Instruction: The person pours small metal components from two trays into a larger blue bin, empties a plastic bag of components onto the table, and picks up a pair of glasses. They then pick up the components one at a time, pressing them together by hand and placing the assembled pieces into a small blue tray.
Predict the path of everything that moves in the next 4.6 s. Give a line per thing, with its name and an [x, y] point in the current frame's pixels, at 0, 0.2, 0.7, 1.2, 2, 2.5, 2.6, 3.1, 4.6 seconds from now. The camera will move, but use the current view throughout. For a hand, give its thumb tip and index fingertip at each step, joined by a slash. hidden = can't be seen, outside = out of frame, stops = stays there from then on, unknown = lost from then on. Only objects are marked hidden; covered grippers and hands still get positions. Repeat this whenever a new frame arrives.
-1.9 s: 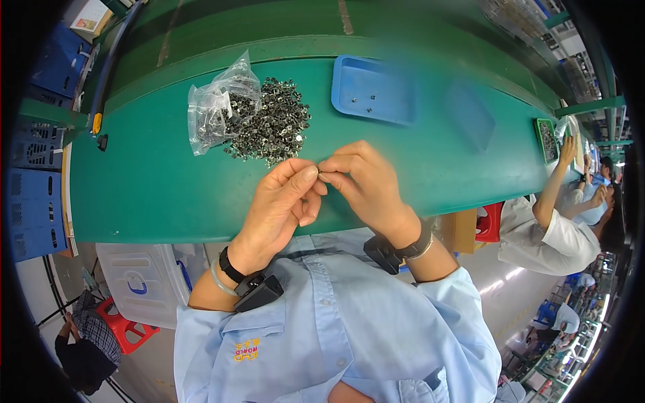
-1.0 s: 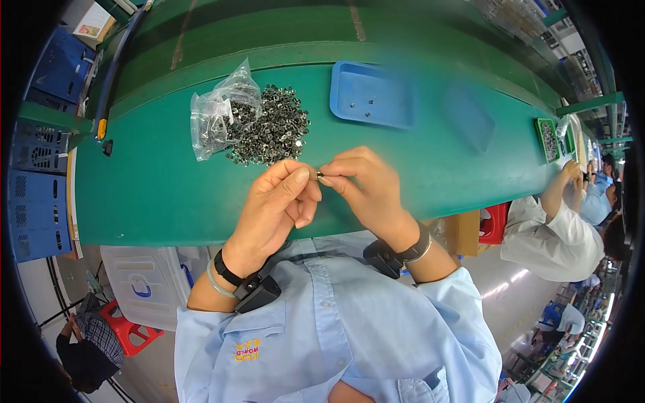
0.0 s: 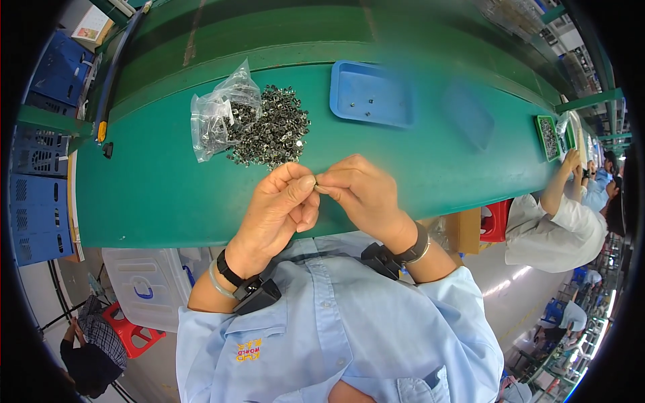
small metal clip: [315, 183] [316, 184] [319, 181] [316, 182] [326, 182] [334, 173] [336, 171] [329, 177] [317, 188]
left hand: [305, 175]/[309, 182] [305, 175]/[310, 182] [303, 171]/[313, 182] [307, 176]/[313, 183] [307, 176]/[323, 184] [317, 179]/[328, 179] [319, 173]/[330, 178] [316, 170]/[322, 181] [308, 183]/[311, 190]
right hand: [321, 188]/[321, 181] [321, 187]/[322, 182] [322, 188]/[327, 180] [321, 189]/[324, 182] [331, 187]/[334, 182] [335, 181]/[341, 171] [337, 177]/[340, 171] [333, 181]/[335, 175] [321, 196]/[324, 185]

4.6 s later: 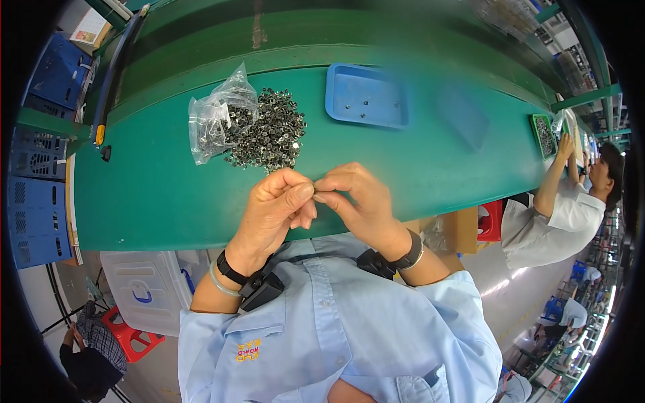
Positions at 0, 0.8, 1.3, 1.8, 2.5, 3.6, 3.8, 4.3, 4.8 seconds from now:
small metal clip: [314, 188] [315, 179] [313, 181] [313, 179] [311, 181] [356, 106] [355, 101] [352, 88] [348, 77]
small metal clip: hidden hidden hidden hidden hidden hidden hidden [316, 144] [313, 170]
left hand: [305, 184]/[308, 191] [303, 177]/[311, 183] [303, 176]/[307, 185] [303, 175]/[308, 181] [303, 179]/[306, 179] [292, 175]/[303, 174] [283, 179]/[294, 177] [294, 170]/[304, 168] [302, 169]/[314, 171]
right hand: [318, 197]/[321, 186] [319, 186]/[324, 177] [318, 187]/[322, 180] [317, 187]/[320, 177] [318, 188]/[320, 178] [356, 119]/[358, 109] [340, 117]/[338, 108] [325, 149]/[325, 139] [322, 178]/[322, 165]

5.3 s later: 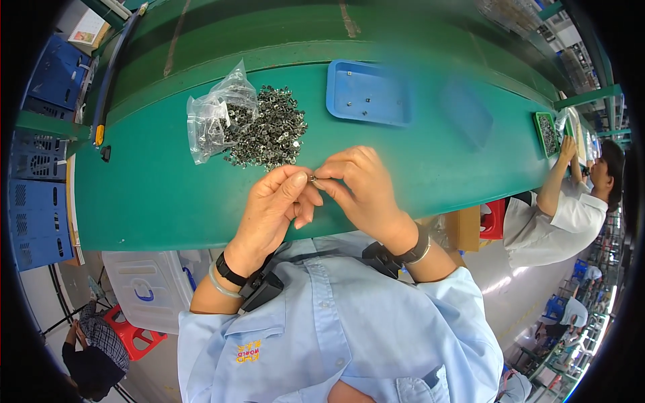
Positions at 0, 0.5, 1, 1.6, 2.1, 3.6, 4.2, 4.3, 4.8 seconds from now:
small metal clip: [312, 178] [312, 184] [314, 190] [316, 188] [311, 193] [314, 185] [312, 181] [312, 181] [358, 101]
left hand: [302, 173]/[312, 177] [302, 178]/[308, 182] [301, 182]/[306, 188] [303, 182]/[309, 188] [300, 183]/[306, 190] [303, 177]/[308, 184] [304, 175]/[309, 182] [304, 175]/[309, 180] [289, 176]/[296, 175]
right hand: [320, 184]/[324, 175] [318, 189]/[320, 179] [317, 194]/[320, 185] [319, 193]/[325, 184] [316, 196]/[320, 188] [319, 190]/[323, 182] [317, 185]/[321, 179] [316, 185]/[321, 178] [359, 112]/[361, 105]

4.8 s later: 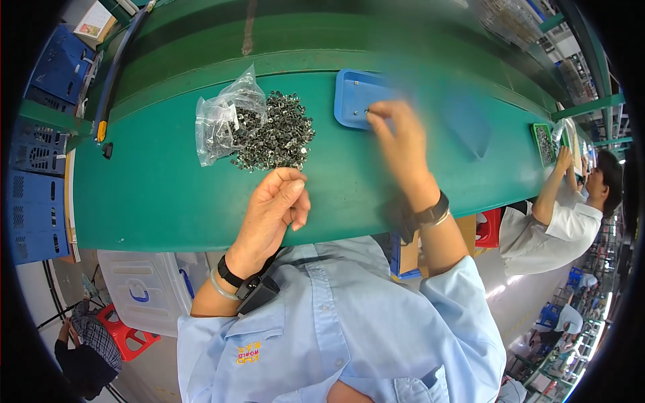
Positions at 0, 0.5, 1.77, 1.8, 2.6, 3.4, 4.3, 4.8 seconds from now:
small metal clip: hidden [317, 139] [316, 187] [316, 188] [316, 198] [318, 199] [324, 190] [347, 133]
right hand: [365, 122]/[368, 115] [324, 142]/[324, 133] [321, 192]/[324, 180] [321, 195]/[323, 182] [321, 204]/[326, 196] [325, 206]/[328, 200] [335, 188]/[340, 184] [345, 128]/[347, 120]

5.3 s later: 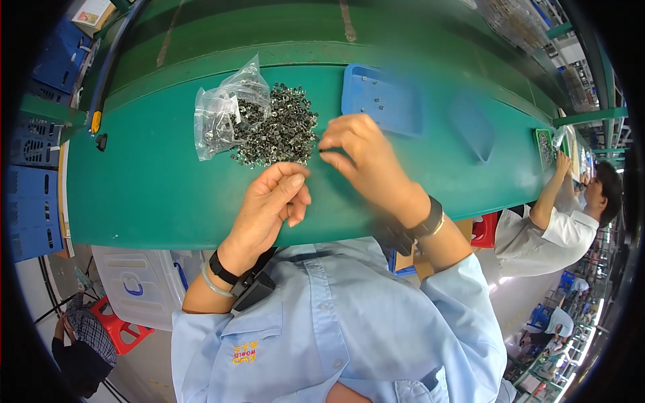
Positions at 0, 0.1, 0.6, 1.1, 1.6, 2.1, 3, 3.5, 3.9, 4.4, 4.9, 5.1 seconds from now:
small metal clip: [319, 150] [319, 169] [326, 177] [321, 172] [320, 176] [318, 180] [318, 189] [320, 188] [320, 192] stops
left hand: [299, 175]/[307, 176] [308, 170]/[316, 171] [316, 178]/[322, 176] [313, 173]/[319, 173] [311, 173]/[317, 176] [310, 176]/[320, 177] [312, 183]/[315, 190] [314, 185]/[318, 191] [313, 189]/[316, 192] [313, 186]/[315, 191] [310, 186]/[316, 194] [313, 189]/[316, 196]
right hand: [328, 157]/[328, 146] [327, 175]/[328, 162] [331, 185]/[335, 170] [332, 180]/[331, 169] [328, 185]/[331, 172] [328, 185]/[332, 174] [324, 197]/[330, 188] [329, 196]/[333, 188] [328, 200]/[334, 191] [327, 195]/[332, 189] [328, 200]/[332, 194] [327, 202]/[332, 196]

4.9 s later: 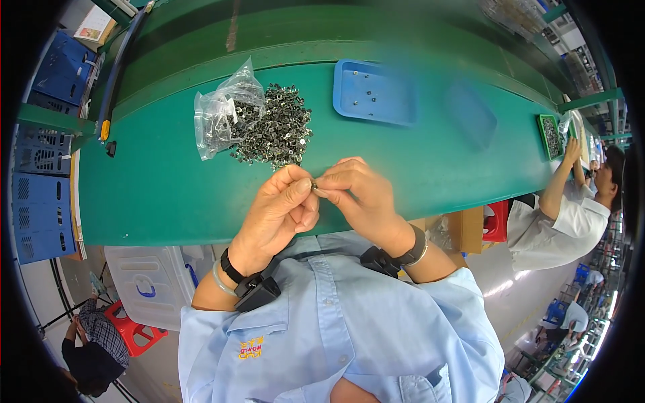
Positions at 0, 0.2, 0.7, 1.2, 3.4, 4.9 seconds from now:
small metal clip: [314, 185] [314, 186] [318, 182] [326, 170] [373, 103] [373, 103]
small metal clip: hidden hidden hidden hidden [345, 153] [316, 183]
right hand: [320, 191]/[323, 184] [319, 192]/[322, 186] [321, 188]/[325, 182] [333, 169]/[337, 162] [351, 157]/[351, 148] [323, 191]/[325, 182]

